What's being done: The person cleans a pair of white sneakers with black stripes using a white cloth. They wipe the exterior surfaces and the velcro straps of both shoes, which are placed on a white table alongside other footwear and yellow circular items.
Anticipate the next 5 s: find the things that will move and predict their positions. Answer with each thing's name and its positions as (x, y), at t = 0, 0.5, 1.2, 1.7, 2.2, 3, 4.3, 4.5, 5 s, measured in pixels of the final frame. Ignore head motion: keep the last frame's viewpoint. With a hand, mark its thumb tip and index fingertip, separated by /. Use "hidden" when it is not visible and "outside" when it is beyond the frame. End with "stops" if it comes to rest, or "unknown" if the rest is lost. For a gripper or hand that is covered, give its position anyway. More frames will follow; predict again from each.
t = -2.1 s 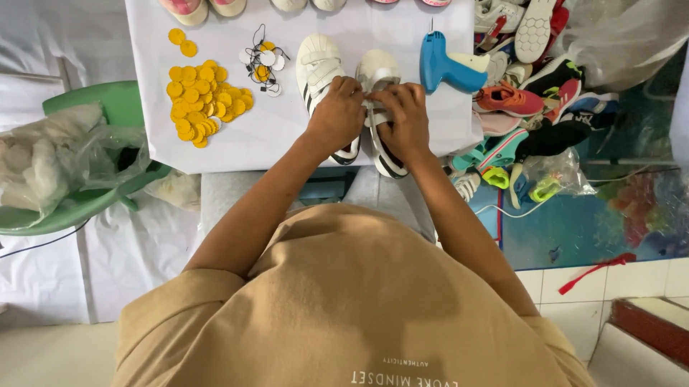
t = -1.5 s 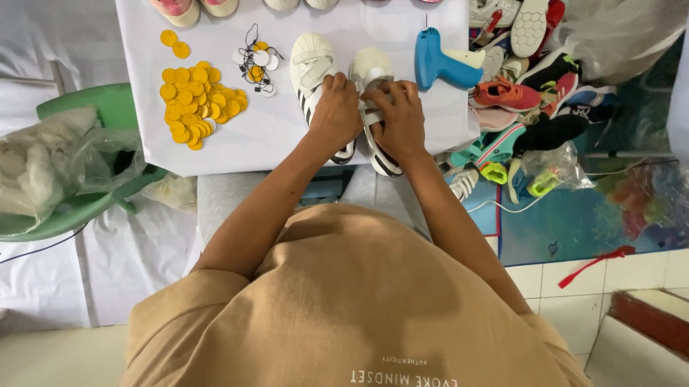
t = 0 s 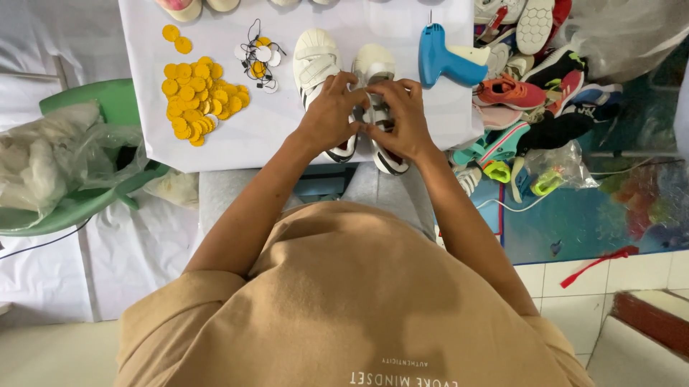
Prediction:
white sneaker with black stripes (right foot): (380, 108) (380, 107) (386, 110) (391, 118) (387, 125) (389, 122) (380, 127) stops
left hand: (357, 126)/(362, 109) (359, 114)/(364, 117) (366, 164)/(361, 150) (375, 143)/(375, 140) (379, 136)/(382, 129) (378, 120)/(383, 117) (394, 117)/(388, 105) (383, 121)/(374, 118) (371, 117)/(381, 105)
right hand: (366, 129)/(368, 91) (370, 128)/(366, 90) (400, 139)/(415, 110) (401, 145)/(415, 119) (400, 140)/(407, 112) (407, 132)/(406, 110) (400, 138)/(407, 108) (397, 136)/(405, 103) (400, 137)/(402, 108)

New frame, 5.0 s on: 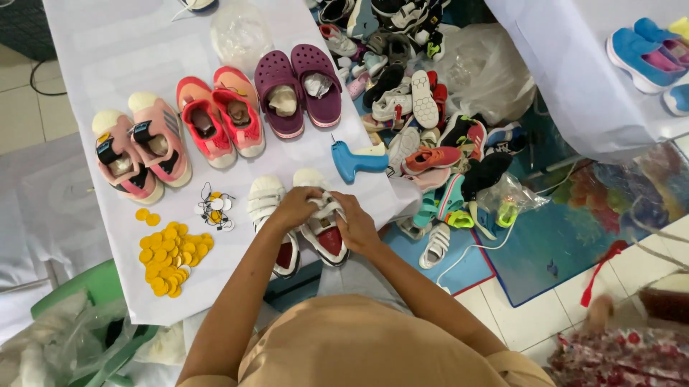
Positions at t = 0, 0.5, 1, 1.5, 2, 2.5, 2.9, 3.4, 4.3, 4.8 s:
white sneaker with black stripes (left foot): (270, 224) (270, 224) (270, 224) (270, 224) (270, 224) (270, 224) (270, 224) (270, 224) (276, 219) (282, 215)
white sneaker with black stripes (right foot): (321, 216) (322, 216) (322, 215) (322, 215) (322, 214) (321, 213) (320, 212) (320, 212) (324, 201) (324, 201)
left hand: (312, 209)/(319, 196) (316, 212)/(321, 192) (317, 203)/(312, 194) (321, 197)/(313, 194) (332, 217)/(322, 187) (323, 213)/(317, 200) (332, 232)/(330, 227) (316, 229)/(309, 231) (279, 241)/(264, 211) (283, 236)/(268, 211)
right hand: (339, 216)/(331, 193) (340, 216)/(332, 192) (340, 216)/(331, 191) (340, 218)/(330, 191) (340, 214)/(332, 190) (338, 212)/(333, 189) (337, 211)/(332, 188) (337, 211)/(333, 187) (302, 245)/(284, 226) (308, 241)/(296, 231)

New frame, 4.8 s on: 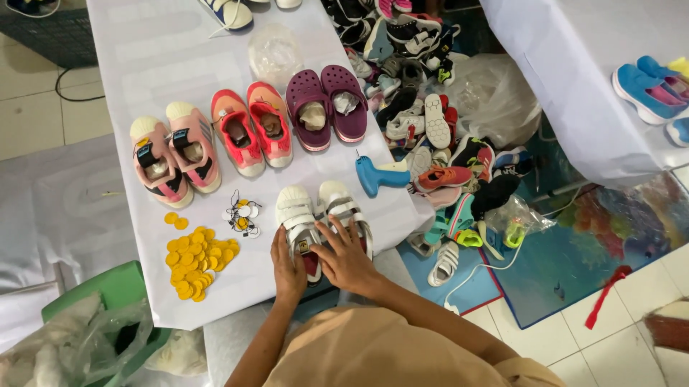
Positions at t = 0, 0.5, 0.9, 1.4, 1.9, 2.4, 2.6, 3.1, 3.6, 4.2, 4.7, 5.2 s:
left hand: (296, 251)/(284, 226) (296, 251)/(282, 229) (286, 260)/(288, 261) (252, 290)/(258, 293) (251, 292)/(232, 279) (251, 283)/(232, 266) (251, 282)/(234, 265) (255, 283)/(238, 266) (259, 289)/(243, 272) (235, 303)/(229, 297) (216, 323)/(224, 327) (177, 352)/(156, 355)
right hand: (322, 258)/(311, 247) (319, 256)/(310, 245) (331, 243)/(324, 237) (338, 234)/(332, 232) (337, 234)/(331, 234) (339, 233)/(333, 235) (339, 233)/(333, 234) (348, 232)/(344, 233) (353, 236)/(348, 237) (259, 266)/(257, 270) (220, 329)/(213, 336) (225, 329)/(220, 337)

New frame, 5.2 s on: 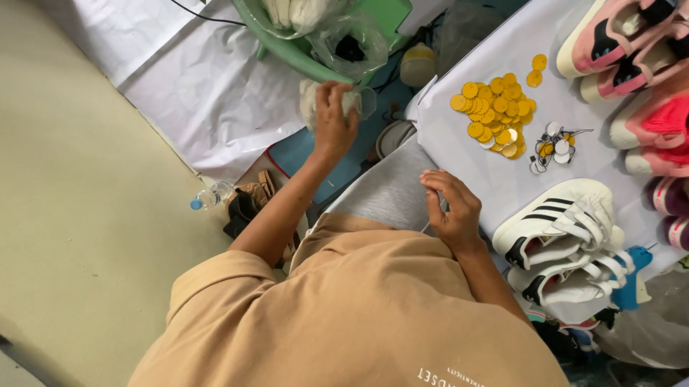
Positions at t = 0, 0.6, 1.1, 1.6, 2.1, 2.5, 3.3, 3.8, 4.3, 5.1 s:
green plastic chair: (328, 27) (324, 30) (319, 34) (319, 47) (317, 71) (319, 74) stops
clear plastic bag of white wads: (293, 11) (293, 11) (293, 11) (293, 11) (293, 11) (293, 11) (292, 42) (306, 50) stops
white cloth wad: hidden hidden hidden (260, 38) (260, 38) (260, 38) (272, 49) (270, 47) (456, 175) (589, 384)
left hand: (351, 105)/(349, 87) (322, 67)/(317, 66) (314, 76)/(310, 72) (316, 87)/(305, 88) (314, 115)/(303, 116) (315, 121)/(268, 108) (278, 65)/(261, 30) (264, 83)/(264, 73) (419, 195)/(422, 192) (518, 283)/(550, 290)
right hand: (429, 184)/(421, 181) (431, 193)/(424, 182) (429, 195)/(421, 185) (429, 187)/(419, 185) (428, 184)/(418, 181) (419, 179)/(409, 176) (362, 179)/(351, 171) (372, 171)/(361, 169) (430, 179)/(424, 170) (458, 278)/(458, 264)

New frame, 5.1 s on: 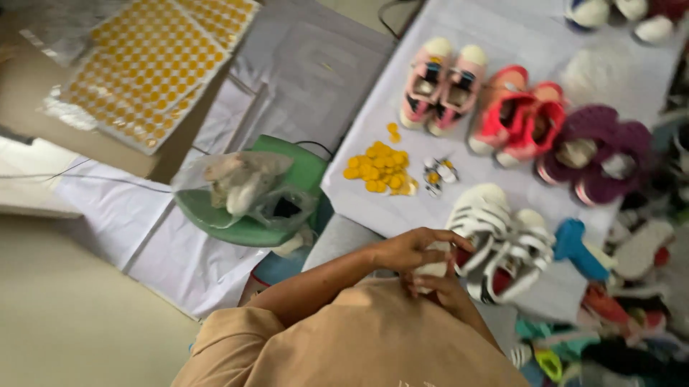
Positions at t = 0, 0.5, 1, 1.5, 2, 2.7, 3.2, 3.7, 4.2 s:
white sneaker with black stripes (left foot): (477, 226) (477, 226) (469, 223) (467, 220) (458, 228) (463, 233) stops
white cloth wad: (433, 266) (532, 258) (572, 277) (568, 275) (551, 290) (527, 288) (533, 287) (547, 288) (512, 272)
left hand: (444, 256)/(468, 250) (475, 246)/(490, 243) (449, 246)/(458, 238) (455, 232)/(460, 230) (452, 237)/(455, 234) stops
right hand: (414, 281)/(409, 269) (464, 273)/(460, 260) (524, 296)/(542, 286) (463, 285)/(489, 265) (447, 282)/(465, 263) (433, 277)/(447, 258) (441, 281)/(451, 262) (453, 282)/(465, 270) (429, 264)/(443, 254)

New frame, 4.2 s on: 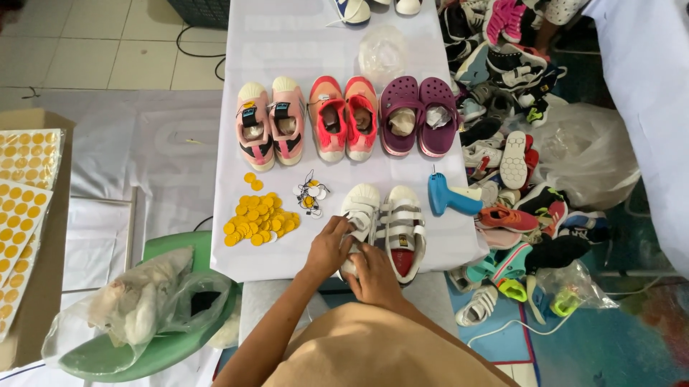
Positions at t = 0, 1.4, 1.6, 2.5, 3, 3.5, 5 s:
white sneaker with black stripes (right foot): (403, 232) (403, 232) (403, 232) (403, 229) (412, 206) stops
left hand: (352, 239)/(351, 232) (351, 241)/(351, 240) (351, 240)/(352, 234) (346, 238)/(350, 231) (349, 249)/(358, 234) (358, 252)/(362, 237) (359, 255)/(364, 238)
right hand: (345, 273)/(349, 257) (351, 293)/(350, 262) (353, 297)/(351, 260) (391, 286)/(394, 256) (405, 261)/(403, 242) (377, 260)/(375, 248) (373, 264)/(373, 256)

